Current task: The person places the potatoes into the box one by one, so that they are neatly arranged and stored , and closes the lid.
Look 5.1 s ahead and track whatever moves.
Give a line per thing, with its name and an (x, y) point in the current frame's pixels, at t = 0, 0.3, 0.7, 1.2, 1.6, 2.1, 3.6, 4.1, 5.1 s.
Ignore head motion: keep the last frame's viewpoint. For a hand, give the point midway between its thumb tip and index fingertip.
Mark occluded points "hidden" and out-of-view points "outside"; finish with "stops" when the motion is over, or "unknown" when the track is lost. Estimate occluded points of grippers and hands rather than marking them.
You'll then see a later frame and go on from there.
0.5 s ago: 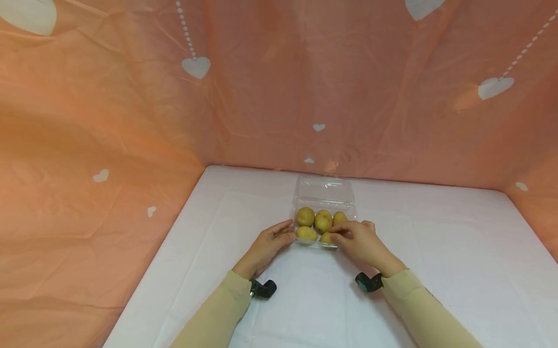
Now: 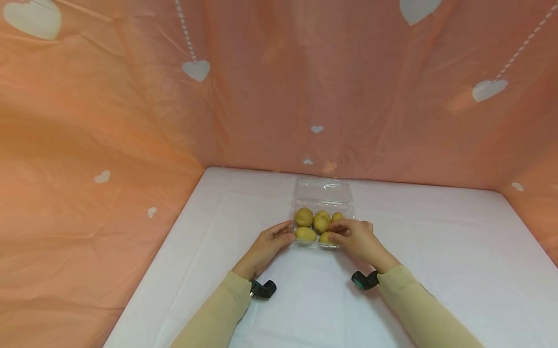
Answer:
left hand: (290, 229) (289, 230) (288, 224) (287, 201) (292, 203) (292, 202) (293, 203) (292, 192) (289, 220)
right hand: (324, 233) (332, 225) (359, 207) (352, 203) (350, 203) (349, 203) (351, 205) (359, 191) (357, 229)

